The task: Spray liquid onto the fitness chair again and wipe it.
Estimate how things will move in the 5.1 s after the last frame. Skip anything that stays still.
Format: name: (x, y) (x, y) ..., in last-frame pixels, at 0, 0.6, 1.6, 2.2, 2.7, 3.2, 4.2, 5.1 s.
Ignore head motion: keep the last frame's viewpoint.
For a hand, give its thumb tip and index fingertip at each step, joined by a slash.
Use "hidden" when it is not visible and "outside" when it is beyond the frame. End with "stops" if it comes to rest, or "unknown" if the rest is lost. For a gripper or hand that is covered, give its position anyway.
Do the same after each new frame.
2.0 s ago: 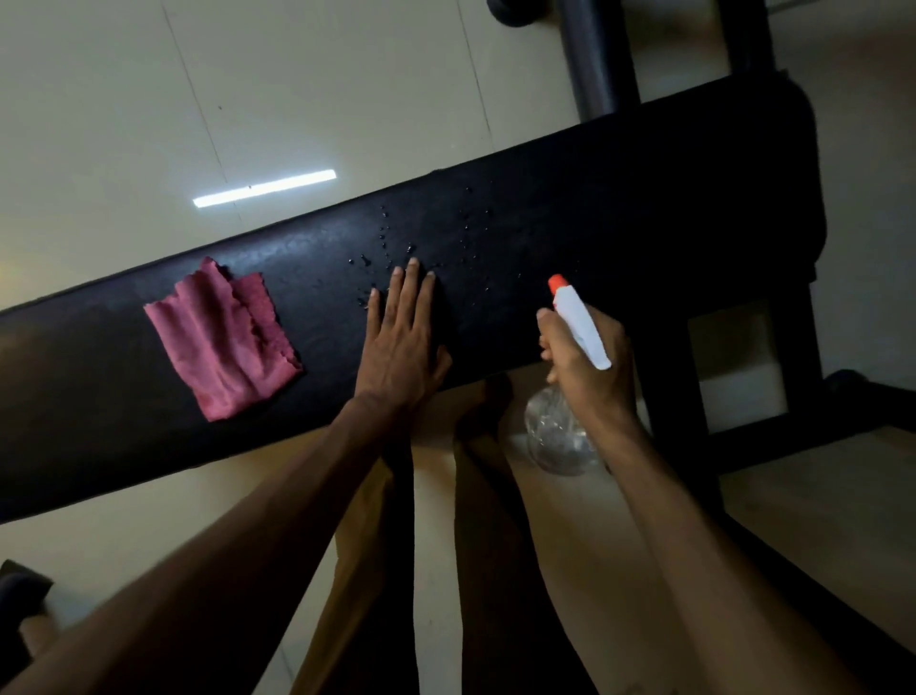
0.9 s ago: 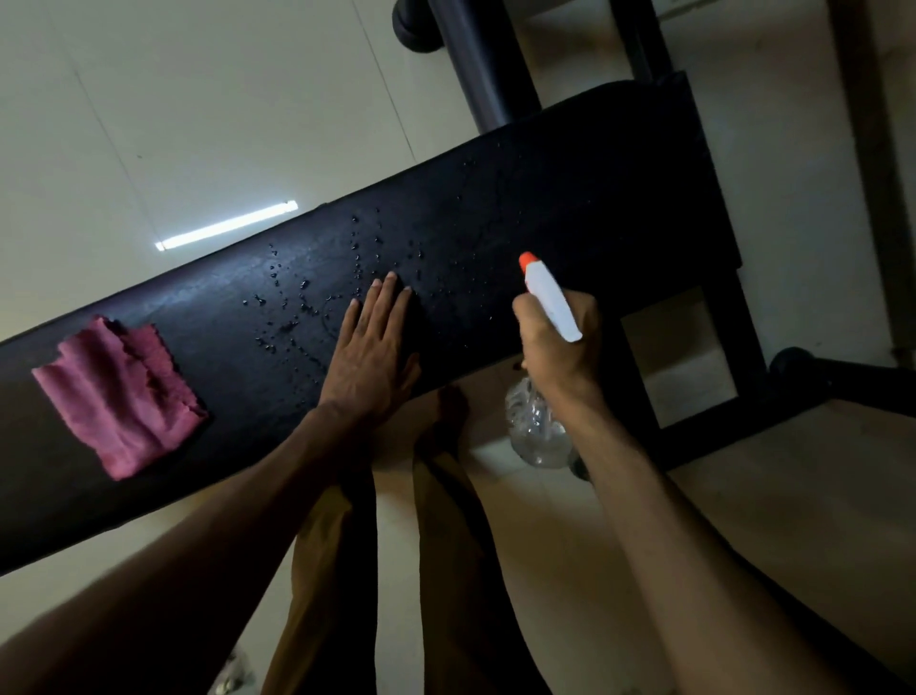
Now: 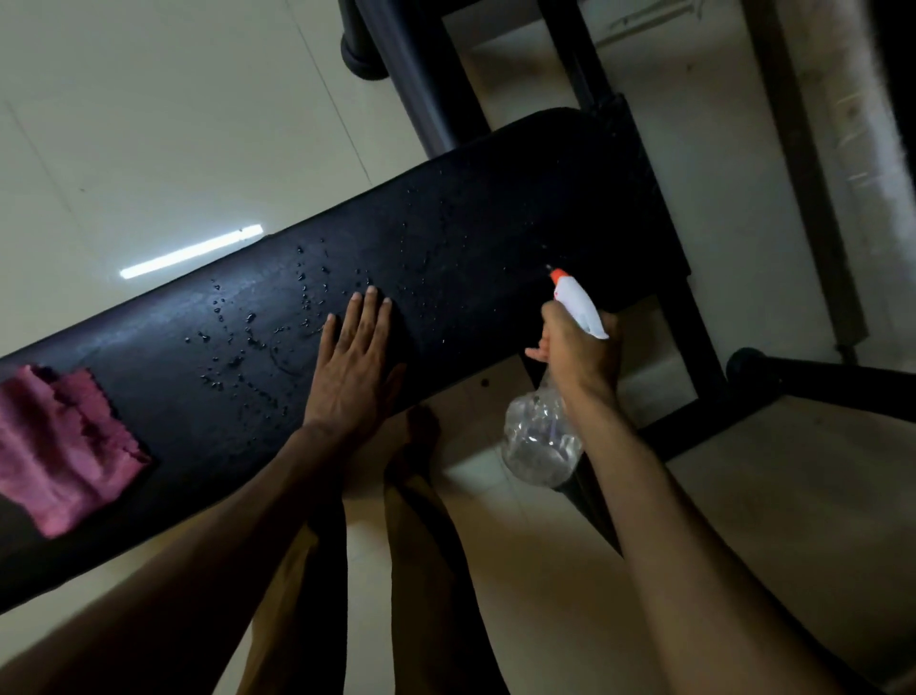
clear spray bottle with white and red trigger head: (555, 384) (543, 355) (468, 406) (17, 558) outside outside outside outside
pink cloth: (63, 449) (63, 449) (63, 449) (63, 449) (63, 449) (63, 449) (113, 385) (132, 330)
left hand: (400, 360)/(379, 299) (416, 346)/(392, 286) (314, 381)/(299, 326) outside outside outside (83, 583)/(58, 536) (116, 478)/(49, 442)
right hand: (548, 305)/(543, 300) (552, 275)/(546, 277) (418, 375)/(420, 382) outside outside outside (177, 437)/(138, 412) (143, 379)/(97, 320)

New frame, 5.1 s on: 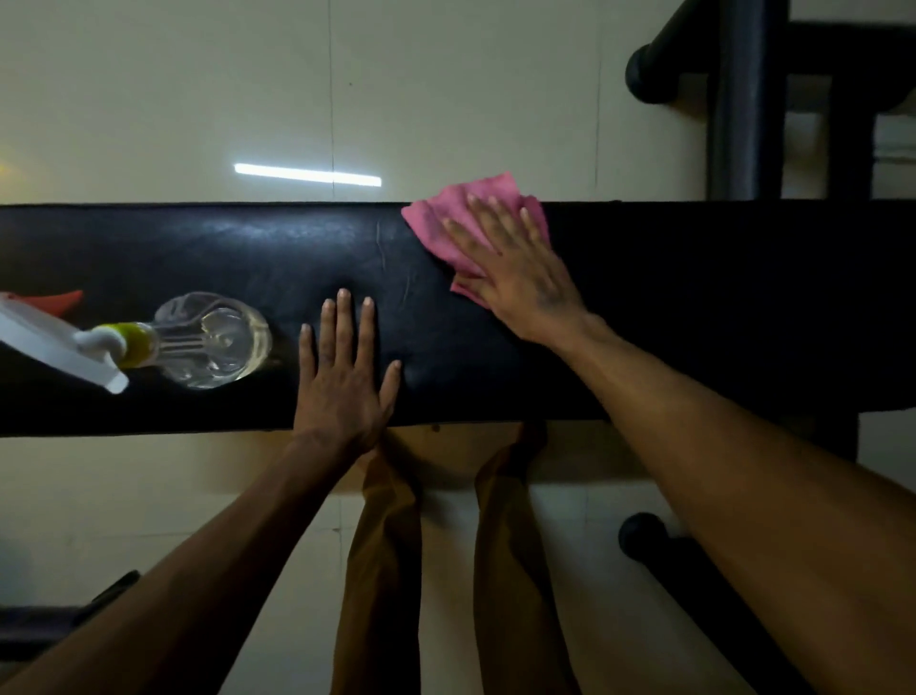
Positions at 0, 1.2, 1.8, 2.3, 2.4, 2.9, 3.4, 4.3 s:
pink cloth: (472, 232) (438, 362) (617, 365) (587, 377) (677, 371) (735, 371) (712, 350) (658, 257)
left hand: (395, 359)/(358, 298) (365, 369)/(360, 301) (357, 369)/(360, 300) (396, 360)/(362, 296) (391, 363)/(360, 298) (473, 394)/(474, 327) (481, 388)/(487, 318) (491, 385)/(489, 316)
right hand: (457, 280)/(454, 209) (426, 415)/(433, 356) (574, 379)/(619, 359) (552, 412)/(585, 365) (631, 394)/(680, 367) (686, 375)/(740, 367) (663, 369)/(706, 336) (593, 276)/(635, 222)

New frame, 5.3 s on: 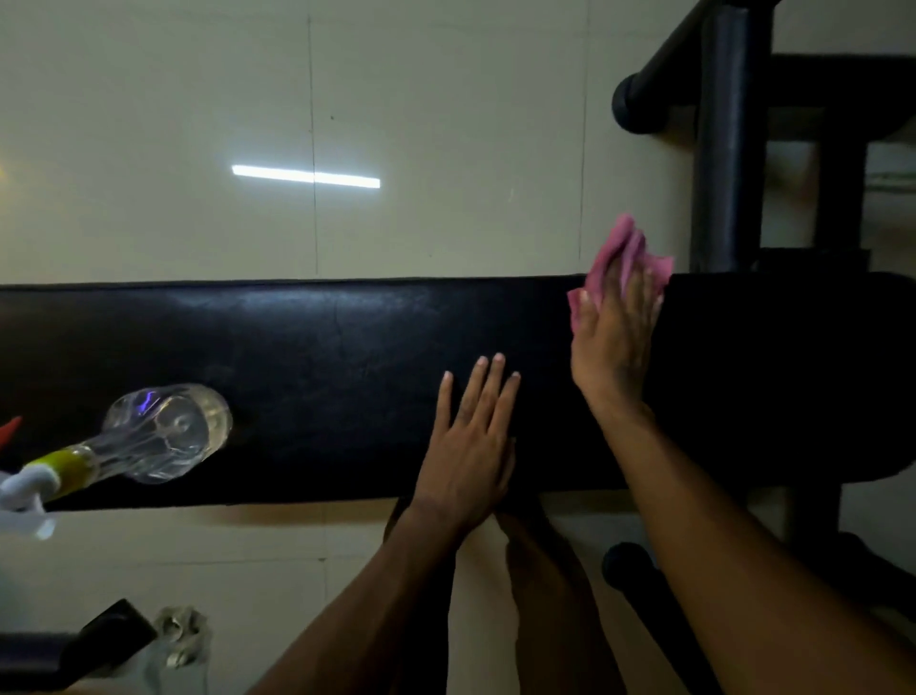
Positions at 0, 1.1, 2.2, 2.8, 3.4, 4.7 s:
pink cloth: (621, 272) (726, 275) outside (896, 437) (811, 354) (752, 289)
left hand: (512, 437)/(506, 371) (609, 368)/(604, 305) (662, 371)/(641, 306) (657, 372)/(640, 306) (655, 375)/(644, 307) (572, 414)/(552, 334)
right hand: (574, 289)/(626, 232) (665, 309)/(717, 244) (910, 396)/outside (819, 440)/(870, 421) (749, 390)/(799, 343) (678, 308)/(742, 264)

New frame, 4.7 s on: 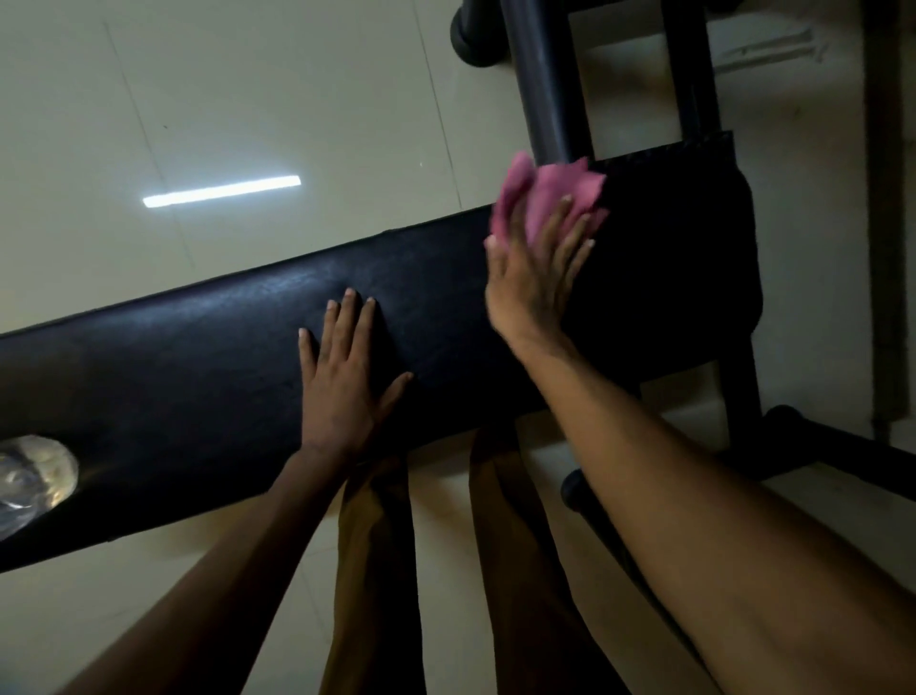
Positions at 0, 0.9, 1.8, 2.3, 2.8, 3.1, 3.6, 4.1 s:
pink cloth: (547, 203) (691, 310) (663, 275) (567, 279) (553, 333) (733, 295) (514, 341) (402, 288)
left hand: (406, 369)/(364, 297) (391, 361)/(356, 299) (407, 346)/(359, 301) (428, 369)/(403, 312) (379, 399)/(351, 343) (379, 404)/(351, 348) (371, 403)/(350, 348) (347, 434)/(325, 377)
right hand: (487, 240)/(532, 181) (653, 348)/(687, 310) (613, 313)/(639, 270) (542, 326)/(556, 271) (543, 380)/(546, 331) (701, 296)/(744, 289) (479, 377)/(496, 331) (392, 328)/(386, 273)

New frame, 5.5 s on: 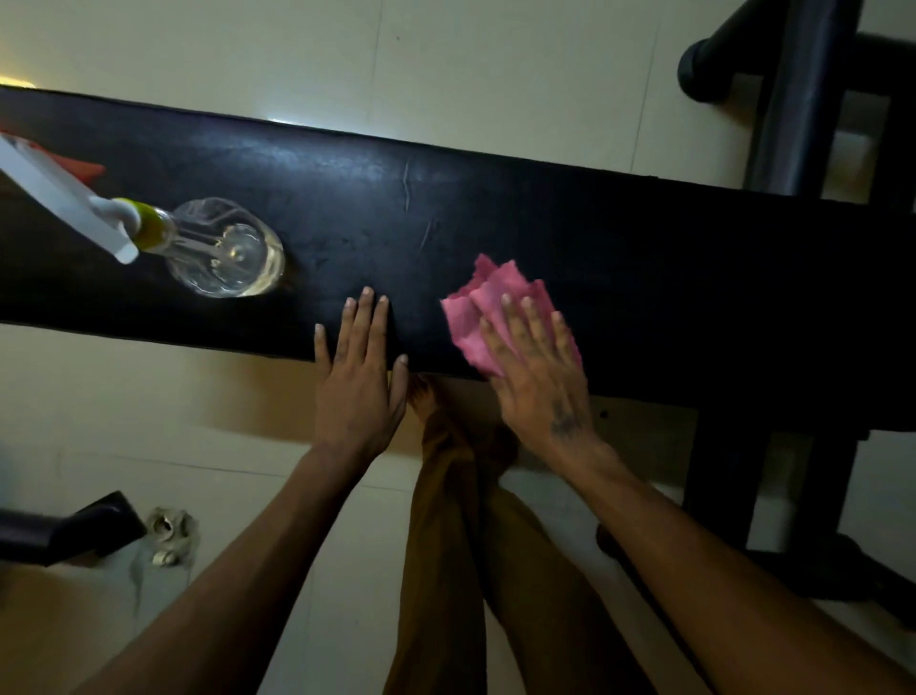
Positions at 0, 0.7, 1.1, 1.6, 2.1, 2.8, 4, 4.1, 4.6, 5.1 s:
pink cloth: (504, 315) (584, 314) (539, 266) (570, 166) (616, 164) (543, 345) (632, 318) (544, 323) (550, 325) (574, 251)
left hand: (398, 354)/(374, 300) (432, 354)/(387, 298) (401, 362)/(383, 300) (373, 343)/(354, 281) (372, 337)/(353, 274) (413, 355)/(413, 295) (509, 356)/(510, 291) (475, 338)/(467, 276) (405, 333)/(383, 263) (367, 327)/(349, 261)
right hand: (498, 362)/(494, 305) (568, 373)/(590, 306) (509, 310)/(524, 251) (551, 198)/(574, 138) (581, 184)/(623, 124) (484, 378)/(520, 341) (577, 344)/(622, 311) (511, 372)/(542, 324) (494, 359)/(537, 313) (524, 276)/(574, 232)

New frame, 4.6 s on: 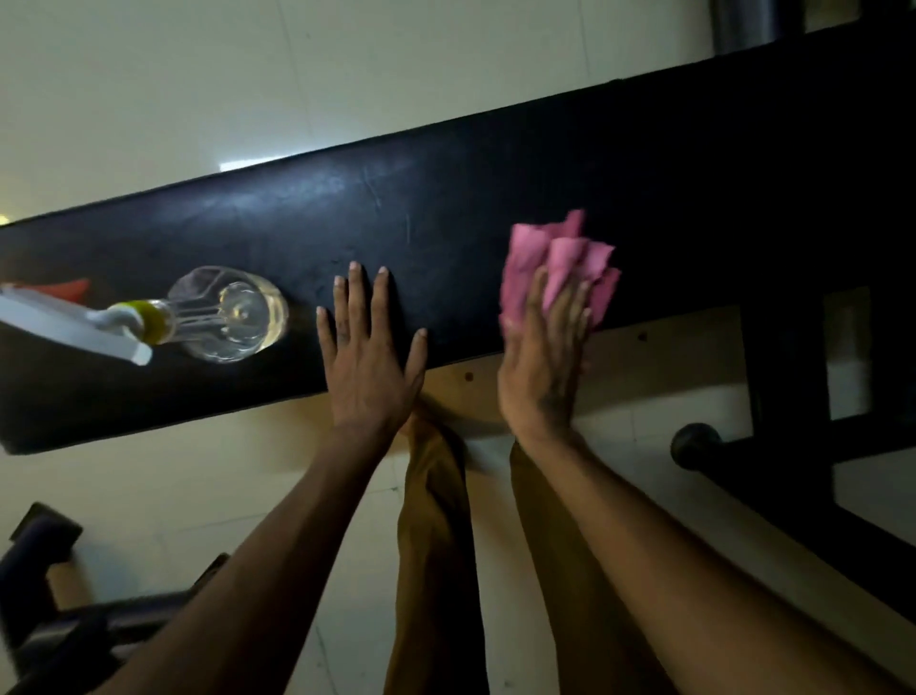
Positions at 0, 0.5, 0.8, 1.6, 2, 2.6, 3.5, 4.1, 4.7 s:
pink cloth: (558, 272) (557, 189) (478, 125) (502, 285) (532, 228) (491, 148) (502, 250) (501, 244) (467, 259)
left hand: (420, 330)/(375, 271) (382, 337)/(342, 280) (381, 336)/(342, 278) (391, 332)/(365, 273) (430, 298)/(420, 238) (412, 309)/(366, 247) (405, 331)/(395, 293) (488, 259)/(472, 258) (411, 319)/(388, 299)
right hand: (514, 325)/(541, 265) (516, 232)/(552, 169) (458, 184)/(470, 105) (490, 343)/(491, 284) (495, 288)/(512, 225) (467, 208)/(482, 132) (477, 289)/(507, 224) (501, 266)/(540, 221) (465, 283)/(544, 216)

